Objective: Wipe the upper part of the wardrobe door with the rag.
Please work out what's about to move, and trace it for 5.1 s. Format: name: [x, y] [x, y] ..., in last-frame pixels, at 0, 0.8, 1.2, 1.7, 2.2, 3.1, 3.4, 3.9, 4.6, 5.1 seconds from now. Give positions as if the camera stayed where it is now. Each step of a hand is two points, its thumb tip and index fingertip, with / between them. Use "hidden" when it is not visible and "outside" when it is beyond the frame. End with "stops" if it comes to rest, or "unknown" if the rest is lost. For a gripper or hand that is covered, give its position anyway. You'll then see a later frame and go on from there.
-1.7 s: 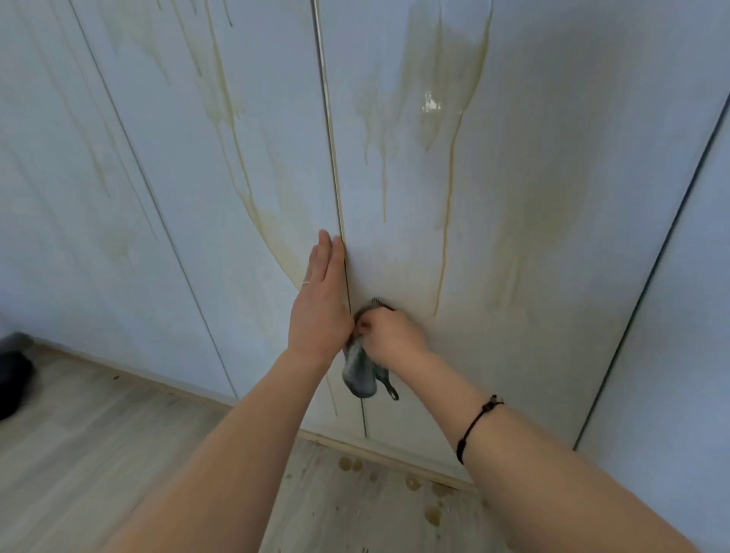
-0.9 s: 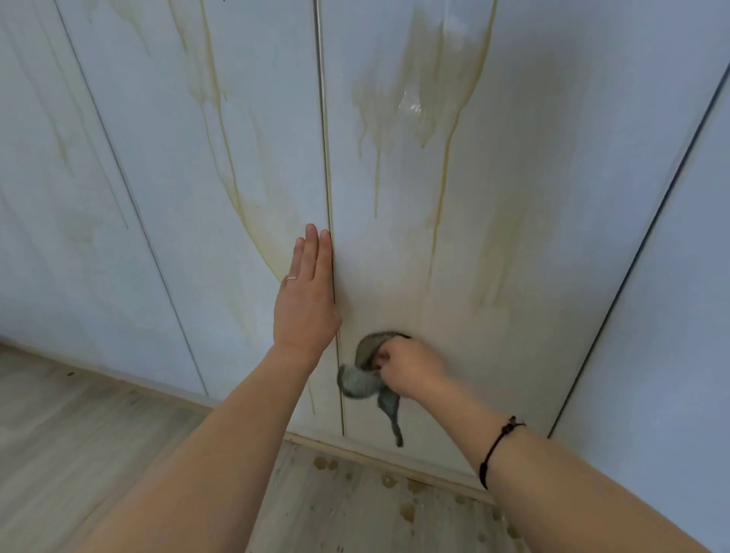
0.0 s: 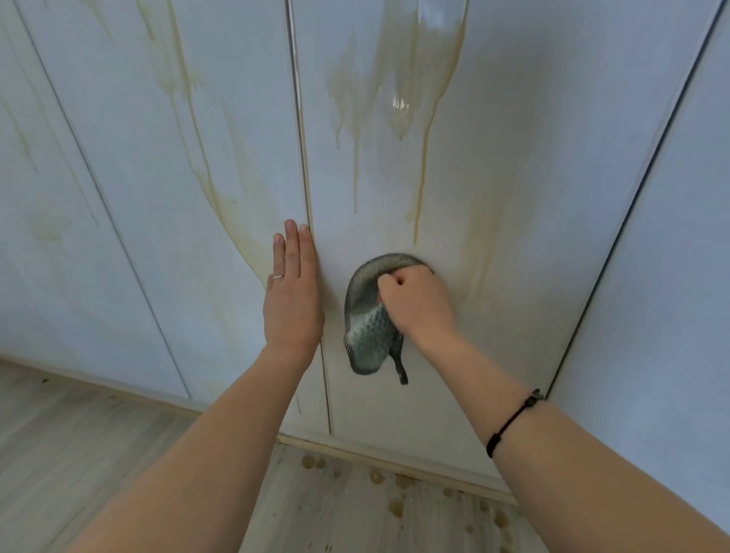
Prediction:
gray-green rag: [368, 319] [425, 381] [437, 404] [443, 404] [464, 400] [480, 300] [533, 433] [534, 350] [557, 273] [601, 136]
left hand: [291, 295]/[300, 230] [296, 294]/[302, 230] [295, 295]/[302, 229] [296, 295]/[301, 230] [298, 293]/[302, 231] [298, 301]/[302, 228] [301, 300]/[301, 230] [305, 299]/[300, 229] [309, 303]/[302, 228] [306, 295]/[300, 234]
right hand: [386, 279]/[393, 301] [439, 344]/[438, 360] [444, 369]/[448, 384] [453, 365]/[455, 381] [470, 360]/[471, 374] [500, 268]/[497, 288] [544, 396]/[544, 408] [558, 320]/[562, 334] [592, 245]/[602, 252] [559, 136]/[575, 180]

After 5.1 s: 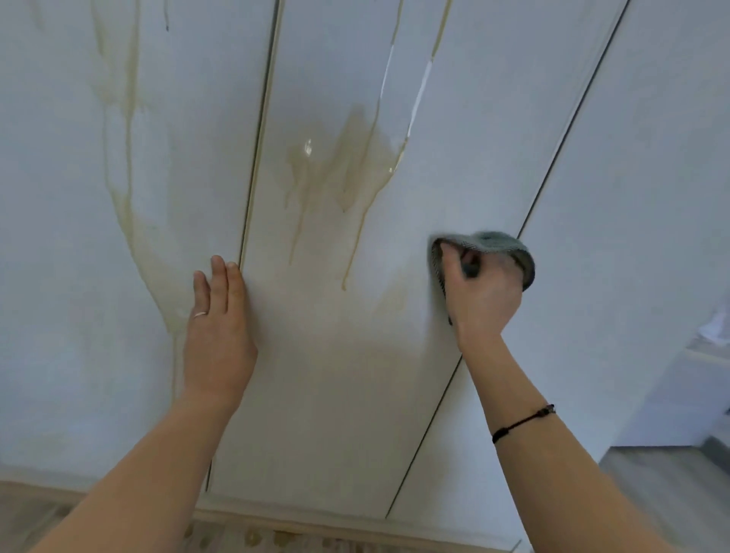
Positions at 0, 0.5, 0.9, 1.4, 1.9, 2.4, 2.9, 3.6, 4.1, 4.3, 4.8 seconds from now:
gray-green rag: [479, 246] [425, 255] [371, 304] [371, 314] [393, 311] [455, 205] [372, 195] [337, 209] [289, 280] [292, 324] [293, 149]
left hand: [221, 335]/[225, 273] [224, 338]/[230, 271] [222, 338]/[230, 269] [227, 334]/[228, 269] [229, 334]/[228, 270] [240, 328]/[229, 271] [235, 329]/[229, 269] [236, 336]/[227, 268] [236, 332]/[227, 265] [245, 329]/[223, 263] [233, 340]/[227, 266]
right hand: [455, 240]/[461, 271] [414, 256]/[429, 260] [365, 309]/[380, 319] [360, 321]/[375, 333] [383, 316]/[390, 327] [440, 219]/[450, 235] [364, 204]/[373, 199] [335, 219]/[348, 216] [288, 283]/[285, 277] [296, 324]/[291, 331] [295, 166]/[304, 176]

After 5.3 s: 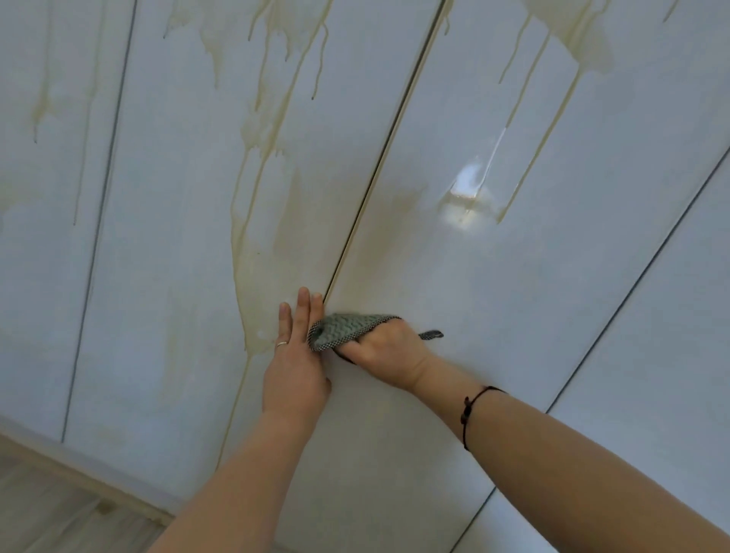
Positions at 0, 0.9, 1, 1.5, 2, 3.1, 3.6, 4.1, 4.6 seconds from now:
gray-green rag: [344, 330] [329, 288] [330, 285] [378, 170] [375, 214] [509, 224] [492, 182] [460, 88] [415, 72]
left hand: [304, 368]/[319, 293] [303, 362]/[313, 303] [306, 365]/[316, 300] [315, 300]/[338, 262] [336, 271]/[354, 218] [366, 147]/[390, 89] [364, 126]/[394, 91] outside [398, 1]/outside
right hand: [350, 327]/[342, 327] [333, 292]/[325, 288] [336, 286]/[326, 282] [382, 175]/[388, 180] [374, 224]/[372, 219] [479, 215]/[505, 231] [477, 177]/[481, 187] [450, 123]/[461, 111] [422, 100]/[433, 102]

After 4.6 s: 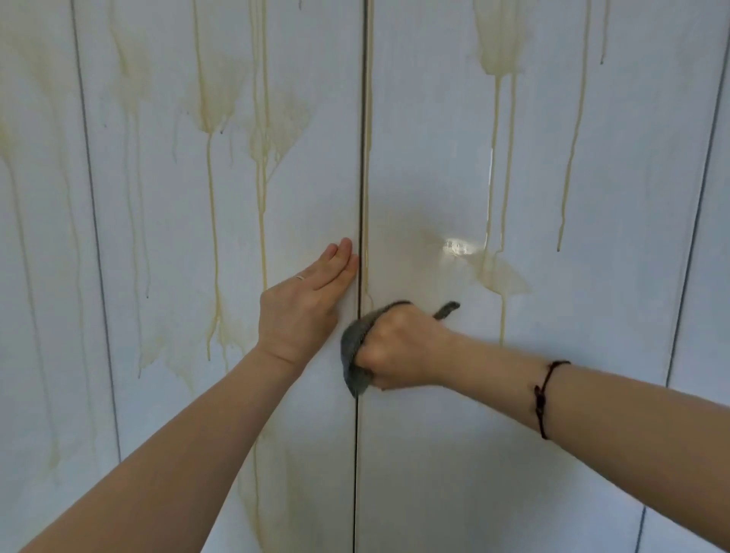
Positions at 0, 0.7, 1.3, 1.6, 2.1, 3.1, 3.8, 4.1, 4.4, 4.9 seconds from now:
gray-green rag: [358, 339] [419, 231] [503, 316] [494, 267] [585, 340] [622, 362] [579, 184] [471, 234] [556, 191] [486, 270]
left hand: [321, 292]/[357, 265] [325, 292]/[359, 261] [335, 297]/[343, 255] [334, 301]/[337, 256] [338, 303]/[335, 260] [338, 304]/[336, 262] [343, 306]/[340, 261] stops
right hand: [373, 361]/[384, 361] [400, 251]/[424, 250] [492, 321]/[513, 346] [492, 295]/[511, 302] [586, 363]/[604, 376] [608, 381]/[623, 401] [578, 207]/[591, 217] [468, 252]/[476, 254] [555, 215]/[573, 225] [495, 282]/[517, 295]

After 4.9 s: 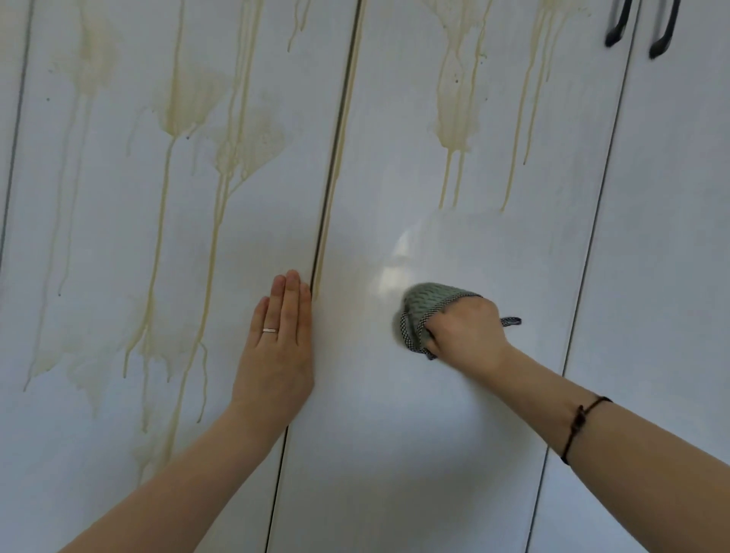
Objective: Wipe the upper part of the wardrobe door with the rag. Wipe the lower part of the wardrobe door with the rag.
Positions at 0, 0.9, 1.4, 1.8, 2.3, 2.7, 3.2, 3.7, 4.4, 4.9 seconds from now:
gray-green rag: [423, 310] [340, 228] [351, 165] [322, 309] [364, 99] [368, 83] [362, 116] [360, 106] [445, 142] [440, 236]
left hand: [288, 331]/[293, 285] [284, 333]/[290, 286] [283, 334]/[289, 286] [281, 310]/[291, 271] [293, 171]/[326, 92] [302, 139]/[326, 117] [309, 135]/[329, 102] [316, 131]/[329, 109] [320, 134]/[330, 79] [318, 127]/[319, 117]
right hand: [430, 322]/[447, 335] [328, 240]/[343, 243] [344, 184]/[356, 196] [331, 321]/[312, 314] [372, 128]/[373, 129] [366, 108]/[367, 114] [362, 120]/[372, 113] [357, 122]/[362, 121] [442, 150]/[460, 173] [432, 246]/[453, 258]

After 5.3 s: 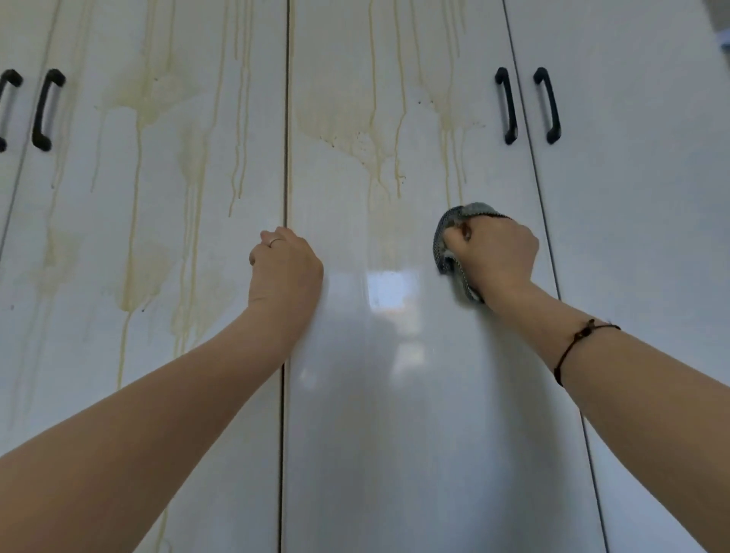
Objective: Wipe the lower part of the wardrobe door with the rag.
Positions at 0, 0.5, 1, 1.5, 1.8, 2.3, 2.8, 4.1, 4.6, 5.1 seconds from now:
gray-green rag: [452, 236] [492, 297] [508, 215] [396, 253] [485, 294] [425, 210] [410, 305] [286, 170] [292, 222] [274, 169]
left hand: [272, 273]/[276, 256] [272, 280]/[275, 229] [272, 281]/[275, 236] [276, 282]/[275, 236] unknown
right hand: [461, 233]/[479, 255] [492, 304]/[523, 322] [518, 213]/[534, 234] [398, 261]/[417, 276] [485, 302]/[515, 319] [440, 203]/[446, 226] [412, 318]/[437, 321] [308, 159]/[307, 178] [302, 218]/[313, 233] [292, 156]/[296, 177]

